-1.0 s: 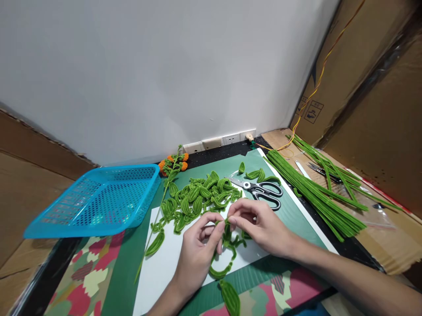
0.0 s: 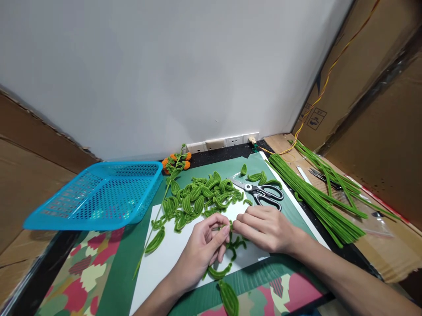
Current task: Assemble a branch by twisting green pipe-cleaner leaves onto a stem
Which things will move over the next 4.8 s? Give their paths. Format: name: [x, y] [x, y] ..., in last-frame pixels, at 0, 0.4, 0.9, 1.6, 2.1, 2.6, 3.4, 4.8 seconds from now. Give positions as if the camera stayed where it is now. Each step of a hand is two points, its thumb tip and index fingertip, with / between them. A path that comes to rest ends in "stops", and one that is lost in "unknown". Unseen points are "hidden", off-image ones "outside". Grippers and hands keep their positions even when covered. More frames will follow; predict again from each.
left hand: [231, 226]/[231, 229] [227, 228]/[227, 231] [215, 232]/[226, 231] [227, 229]/[231, 236] [220, 238]/[231, 238] [229, 226]/[227, 232] [225, 225]/[227, 227] [232, 233]/[231, 240]
right hand: [240, 228]/[236, 228] [231, 227]/[232, 232] [221, 228]/[228, 229] [230, 227]/[229, 232] [224, 226]/[231, 234] [237, 226]/[230, 232] [235, 222]/[235, 228] [242, 234]/[228, 236]

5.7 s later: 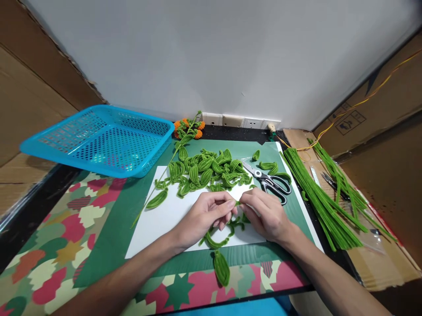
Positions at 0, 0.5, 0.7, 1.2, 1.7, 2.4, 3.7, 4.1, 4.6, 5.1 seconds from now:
short green pipe-cleaner piece: [237, 204] [236, 202] [237, 205] [235, 205] [237, 199] [236, 201] [239, 198] [236, 198] [237, 202] [244, 194]
left hand: [240, 202]/[235, 216] [235, 206]/[239, 201] [233, 209]/[243, 203] [228, 206]/[239, 205] [232, 201]/[235, 204] [237, 206]/[235, 214] [244, 204]/[239, 198] [239, 200]/[234, 192] [237, 200]/[235, 190] [229, 192]/[232, 193]

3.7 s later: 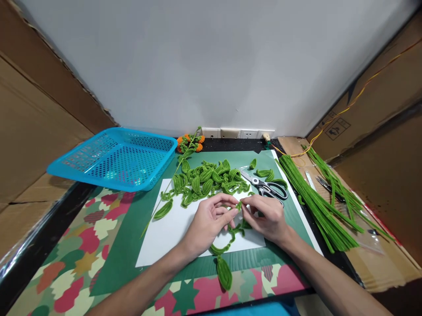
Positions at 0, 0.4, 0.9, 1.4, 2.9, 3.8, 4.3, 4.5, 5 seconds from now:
long green pipe cleaner: hidden hidden hidden hidden hidden [268, 176] [247, 234] [249, 232] [252, 224]
left hand: [243, 210]/[239, 205] [239, 207]/[235, 199] [237, 207]/[235, 198] [230, 200]/[233, 200] [226, 200]/[227, 202] [223, 202]/[229, 189] [220, 200]/[225, 199] [212, 205]/[219, 201] [207, 187]/[211, 198]
right hand: [244, 205]/[241, 207] [241, 206]/[238, 209] [242, 210]/[241, 213] [243, 207]/[245, 212] [294, 174]/[296, 179] [272, 198]/[279, 208] [251, 248]/[263, 254] [255, 247]/[264, 250] [261, 253]/[245, 237]

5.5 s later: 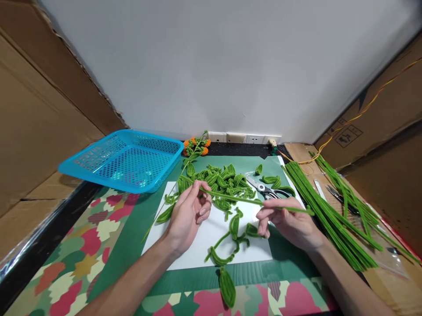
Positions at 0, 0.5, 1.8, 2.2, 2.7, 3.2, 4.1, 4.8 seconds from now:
long green pipe cleaner: [254, 202] [234, 214] [241, 211] [238, 217] [238, 221] stops
left hand: [203, 181]/[208, 189] [188, 177]/[199, 202] [239, 209]/[235, 228] [241, 210]/[238, 228] [244, 214]/[245, 227] [245, 214]/[246, 224] [247, 216]/[238, 240] [246, 217]/[235, 243]
right hand: [282, 212]/[264, 204] [265, 191]/[258, 208] [250, 210]/[246, 210] [248, 212]/[246, 212] [248, 213]/[246, 215] [247, 212]/[248, 216] [246, 210]/[243, 225] [249, 209]/[249, 232]

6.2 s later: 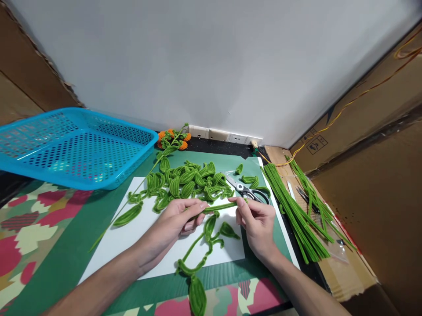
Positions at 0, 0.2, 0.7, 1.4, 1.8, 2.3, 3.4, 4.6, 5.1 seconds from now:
long green pipe cleaner: [218, 208] [219, 208] [219, 206] [217, 208] [217, 211] [221, 209] [241, 194] [225, 203] [226, 203]
left hand: [210, 202]/[202, 219] [209, 202]/[201, 217] [207, 200]/[199, 214] [203, 204]/[192, 222] [205, 205]/[193, 220] [204, 207]/[192, 219] [204, 199]/[188, 218] [212, 214]/[207, 222] [209, 215]/[201, 228]
right hand: [239, 200]/[239, 227] [241, 199]/[239, 228] [243, 200]/[238, 227] [244, 205]/[240, 230] [244, 205]/[242, 230] [247, 201]/[246, 227] [266, 189]/[258, 203] [252, 192]/[251, 218] [251, 193]/[249, 219]

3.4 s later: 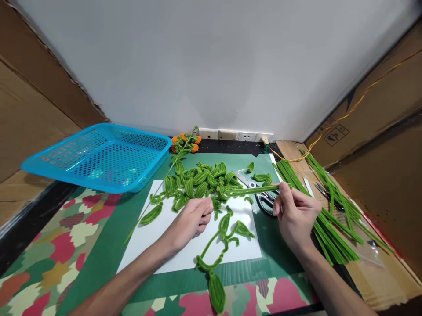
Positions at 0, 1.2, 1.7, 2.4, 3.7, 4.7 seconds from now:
long green pipe cleaner: [253, 190] [237, 200] [239, 200] [240, 205] [240, 209] [240, 210]
left hand: [216, 196]/[204, 215] [225, 211]/[222, 219] [222, 211]/[216, 224] [222, 221]/[214, 234] [226, 225]/[212, 237] [226, 226]/[212, 240]
right hand: [278, 185]/[271, 200] [263, 189]/[265, 215] [263, 189]/[263, 216] [257, 188]/[259, 210] [262, 188]/[255, 200] [260, 188]/[253, 203]

